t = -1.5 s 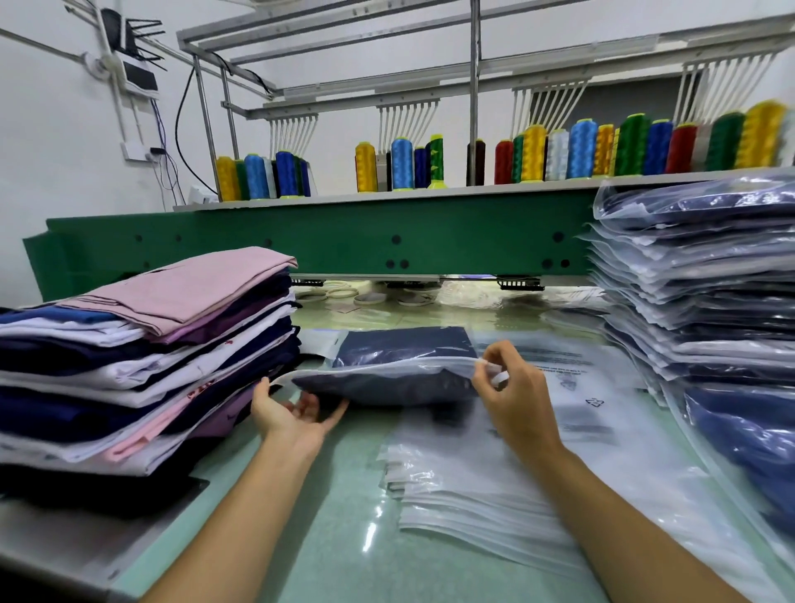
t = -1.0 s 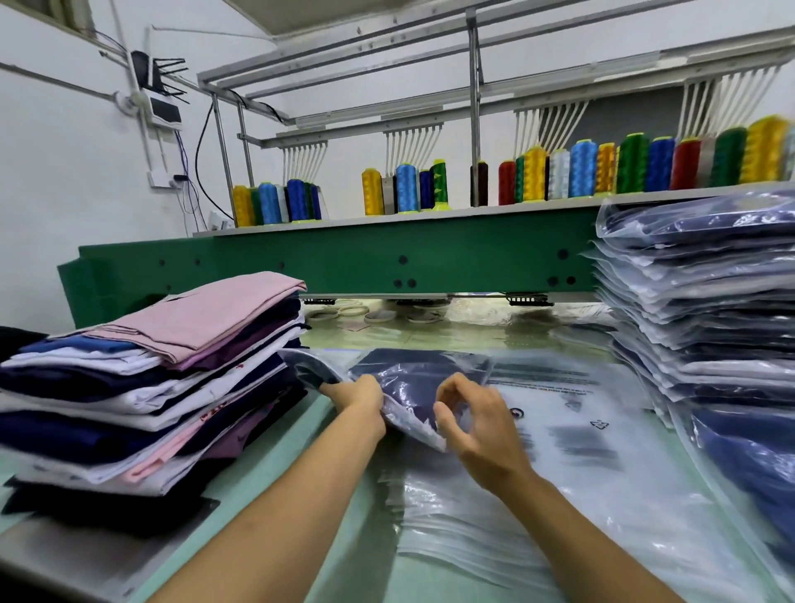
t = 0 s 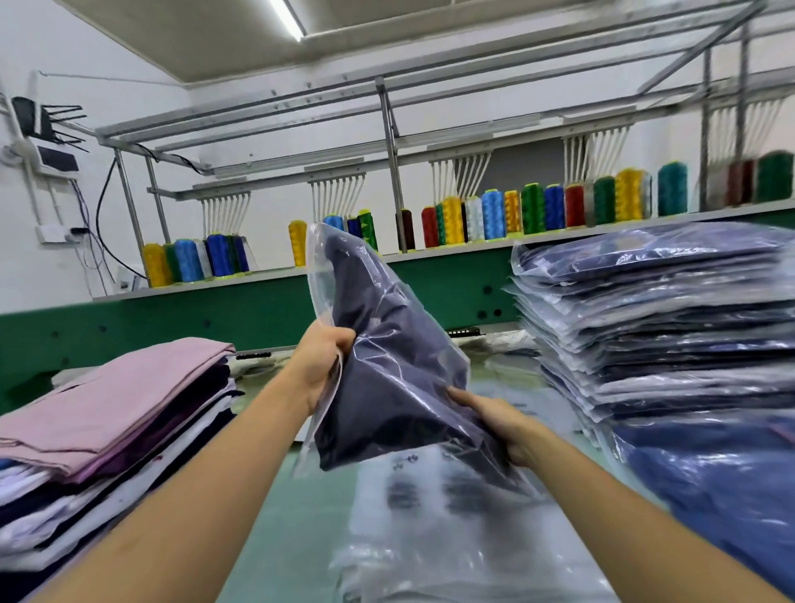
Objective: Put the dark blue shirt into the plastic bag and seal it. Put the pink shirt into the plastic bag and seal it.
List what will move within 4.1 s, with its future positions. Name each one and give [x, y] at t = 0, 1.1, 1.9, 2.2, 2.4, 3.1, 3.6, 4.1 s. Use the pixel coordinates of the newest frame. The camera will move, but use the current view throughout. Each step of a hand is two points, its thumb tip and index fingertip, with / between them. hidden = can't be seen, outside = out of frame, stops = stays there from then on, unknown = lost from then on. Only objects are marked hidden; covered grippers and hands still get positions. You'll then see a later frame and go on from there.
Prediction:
dark blue shirt in clear plastic bag: [391, 373] [723, 485] outside outside outside [687, 486] stops
clear plastic zip bag: [460, 497] [460, 497] [460, 497] [460, 497] [460, 497] [460, 497] [438, 492] [416, 480]
left hand: [354, 358]/[376, 324] [575, 423]/[551, 371] [748, 477]/[686, 420] [782, 497]/[699, 435] [781, 497]/[702, 438] [521, 402]/[512, 398] [456, 512]/[428, 497] [400, 485]/[375, 470]
right hand: [445, 398]/[448, 418] outside [761, 430]/[757, 397] [753, 439]/[767, 416] [761, 446]/[778, 423] [554, 404]/[558, 409] [437, 485]/[447, 491] [457, 461]/[471, 454]

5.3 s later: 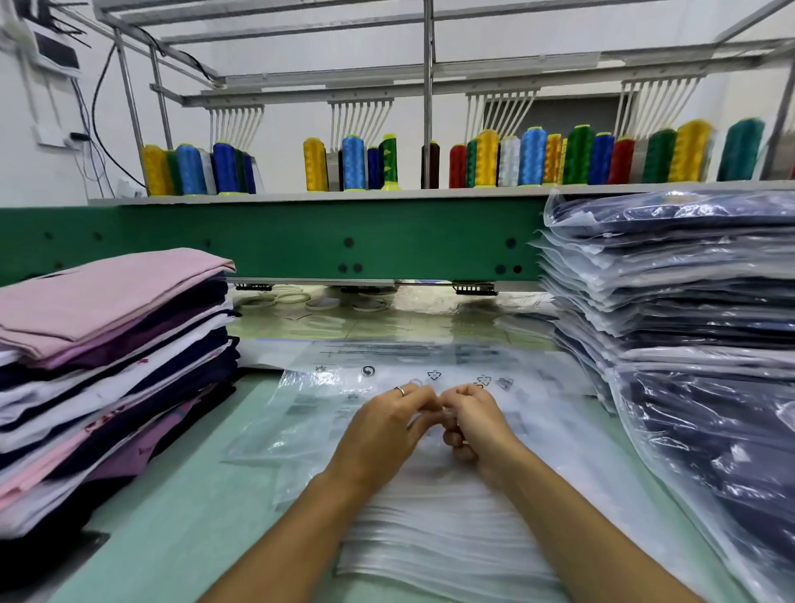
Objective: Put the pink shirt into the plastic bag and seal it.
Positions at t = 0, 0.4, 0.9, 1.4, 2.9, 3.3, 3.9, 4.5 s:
clear plastic zip bag: [391, 410] [391, 410] [398, 405] [424, 399] [417, 403] [415, 401] [414, 388] [414, 405]
left hand: [442, 414]/[437, 411] [435, 410]/[426, 411] [433, 414]/[427, 418] [365, 399]/[362, 400] [368, 398]/[361, 409] [339, 391]/[354, 390] [310, 408]/[353, 368] [321, 427]/[347, 414]
right hand: [443, 408]/[442, 401] [433, 399]/[441, 404] [442, 409]/[450, 400] [490, 388]/[498, 390] [438, 396]/[453, 400] [484, 419]/[447, 371] [500, 408]/[478, 363] [506, 420]/[481, 401]

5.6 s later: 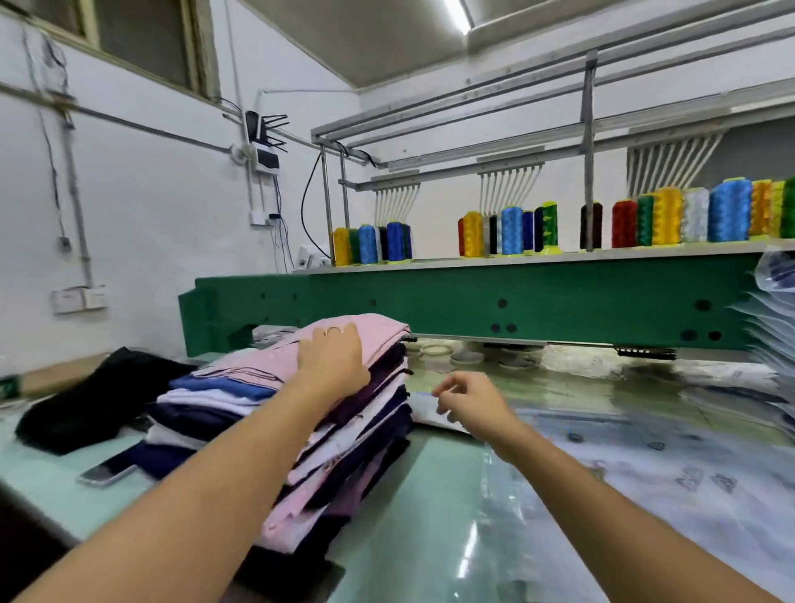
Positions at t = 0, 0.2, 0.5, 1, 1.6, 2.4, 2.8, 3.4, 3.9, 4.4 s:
pink shirt: [317, 348] [332, 344] [326, 336] [305, 353] [326, 367] [381, 366] [489, 384] [710, 482] [743, 491] [713, 491]
clear plastic zip bag: [621, 479] [621, 479] [621, 479] [621, 479] [621, 479] [621, 479] [621, 479] [651, 499] [656, 492] [647, 479]
left hand: [356, 367]/[346, 347] [328, 361]/[317, 357] [339, 375]/[316, 365] [357, 328]/[344, 338] [287, 352]/[264, 353] [382, 324]/[373, 323] [488, 356]/[475, 331] [583, 533]/[571, 514] [583, 528]/[560, 513] [557, 517]/[556, 515]
right hand: [441, 401]/[430, 400] [387, 378]/[375, 378] [365, 367]/[361, 363] [358, 334]/[355, 333] [380, 359]/[382, 326] [392, 340]/[393, 317] [485, 362]/[479, 340] [705, 444]/[647, 417] [734, 454]/[655, 432] [716, 458]/[636, 426]

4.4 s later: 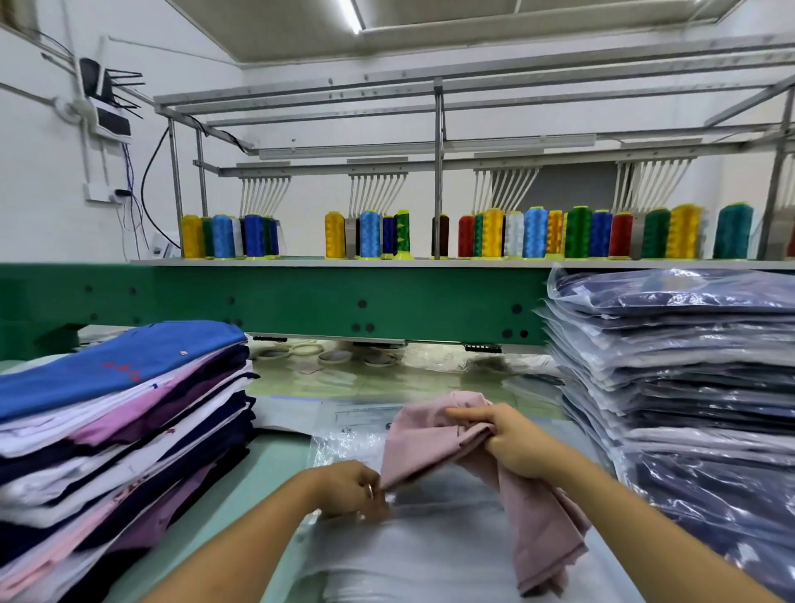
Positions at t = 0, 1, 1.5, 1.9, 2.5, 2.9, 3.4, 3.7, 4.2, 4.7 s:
pink shirt: [484, 466] [478, 478] [475, 482] [441, 471] [412, 465] [398, 455] [402, 458] [406, 463] [406, 469] [393, 470]
clear plastic zip bag: [416, 466] [427, 438] [431, 450] [418, 443] [391, 447] [393, 450] [404, 460] [408, 467] [409, 477] [392, 482]
left hand: [376, 507]/[375, 505] [411, 424]/[408, 423] [431, 456]/[428, 452] [439, 412]/[444, 414] [415, 415]/[426, 398] [426, 493]/[423, 464] [399, 514]/[407, 482] [374, 531]/[380, 501] [355, 522]/[352, 511] [307, 509]/[320, 508]
right hand: [496, 438]/[443, 416] [477, 439]/[439, 427] [476, 504]/[462, 481] [435, 442]/[425, 440] [447, 432]/[446, 444] [421, 469]/[426, 463] [452, 485]/[459, 474] [475, 498]/[463, 474] [482, 525]/[484, 494] [495, 512]/[490, 514]

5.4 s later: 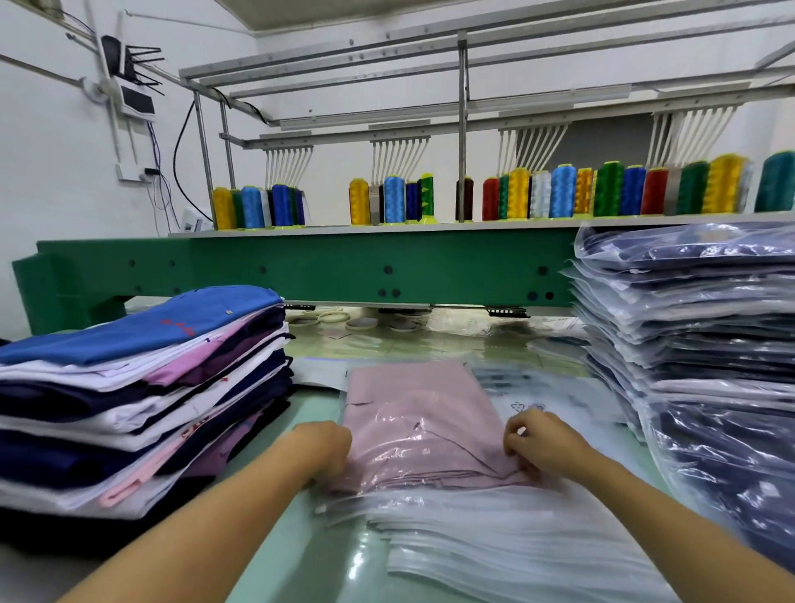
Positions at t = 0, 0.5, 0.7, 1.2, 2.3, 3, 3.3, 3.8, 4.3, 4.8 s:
pink shirt: [422, 425] [420, 434] [418, 427] [429, 435] [419, 425] [446, 423] [452, 422] [423, 411] [412, 412] [409, 411]
clear plastic zip bag: [425, 433] [422, 434] [419, 427] [430, 435] [419, 432] [441, 430] [447, 425] [420, 414] [408, 414] [405, 413]
left hand: [331, 451]/[330, 451] [398, 379]/[392, 364] [404, 372]/[397, 358] [387, 374]/[360, 362] [356, 430]/[341, 424] [370, 422]/[364, 409] [382, 423]/[377, 411] [336, 415]/[321, 415] [310, 419]/[303, 418] [295, 423]/[287, 424]
right hand: [514, 438]/[508, 452] [425, 375]/[424, 357] [411, 373]/[413, 355] [452, 369]/[463, 358] [458, 448]/[478, 426] [395, 455]/[392, 456] [378, 444]/[380, 439] [429, 427]/[436, 430] [476, 419]/[479, 420] [483, 419]/[490, 426]

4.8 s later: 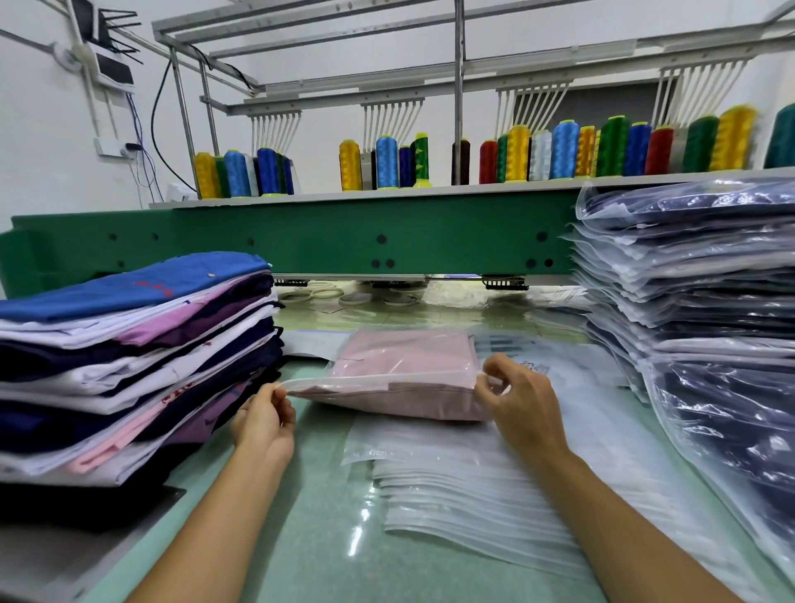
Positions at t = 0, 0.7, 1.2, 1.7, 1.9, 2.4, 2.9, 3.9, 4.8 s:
pink shirt: [404, 373] [414, 360] [413, 328] [456, 258] [476, 280] [661, 382] outside outside outside
clear plastic zip bag: [400, 375] [407, 364] [409, 326] [451, 258] [473, 280] [654, 383] outside outside outside
left hand: [285, 389]/[276, 389] [378, 374]/[359, 365] [388, 283]/[384, 279] [420, 238]/[435, 210] [415, 258]/[421, 241] [529, 339]/[525, 330] [697, 396]/[661, 353] outside/[786, 403] [497, 413]/[467, 399]
right hand: [482, 379]/[489, 386] [440, 396]/[450, 402] [466, 344]/[471, 348] [487, 315]/[470, 352] [519, 322]/[515, 333] [750, 354]/[773, 355] outside outside [511, 403]/[522, 388]

